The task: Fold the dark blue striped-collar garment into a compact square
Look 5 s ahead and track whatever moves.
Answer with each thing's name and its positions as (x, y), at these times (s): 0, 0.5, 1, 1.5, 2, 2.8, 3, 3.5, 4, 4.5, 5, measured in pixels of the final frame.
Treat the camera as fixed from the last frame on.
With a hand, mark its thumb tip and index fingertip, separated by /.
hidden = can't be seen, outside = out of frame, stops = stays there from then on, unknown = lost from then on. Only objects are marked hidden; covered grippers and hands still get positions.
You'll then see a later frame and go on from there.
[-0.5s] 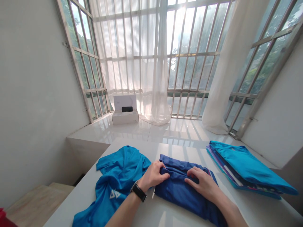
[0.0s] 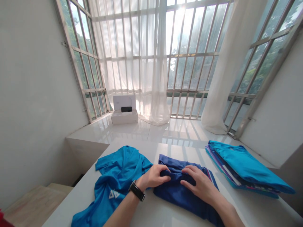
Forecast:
dark blue striped-collar garment: (186, 187) (186, 187) (187, 188) (187, 189) (185, 187) (185, 187) (185, 187) (187, 189) (187, 188) (188, 190) (187, 180)
left hand: (171, 179)/(173, 175) (167, 178)/(168, 176) (166, 170)/(159, 176) (164, 171)/(159, 166) (175, 177)/(175, 179) (175, 178)/(172, 176) (175, 178)/(172, 175) (175, 179)/(173, 177) (173, 182)/(172, 180) (174, 191)/(169, 175) (172, 178)/(168, 167)
right hand: (182, 181)/(181, 174) (182, 183)/(183, 183) (191, 175)/(197, 186) (196, 179)/(197, 177) (188, 174)/(184, 167) (188, 174)/(184, 175) (188, 176)/(185, 178) (189, 177)/(189, 181) (179, 181)/(183, 169) (188, 184)/(188, 171) (190, 173)/(188, 165)

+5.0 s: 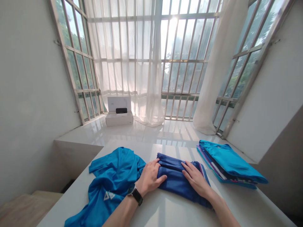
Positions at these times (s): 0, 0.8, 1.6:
dark blue striped-collar garment: (180, 177) (183, 180) (180, 192)
left hand: (166, 176)/(162, 166) (162, 175)/(167, 172) (163, 187)/(170, 183)
right hand: (182, 171)/(181, 163) (198, 163)/(192, 163) (186, 174)/(183, 175)

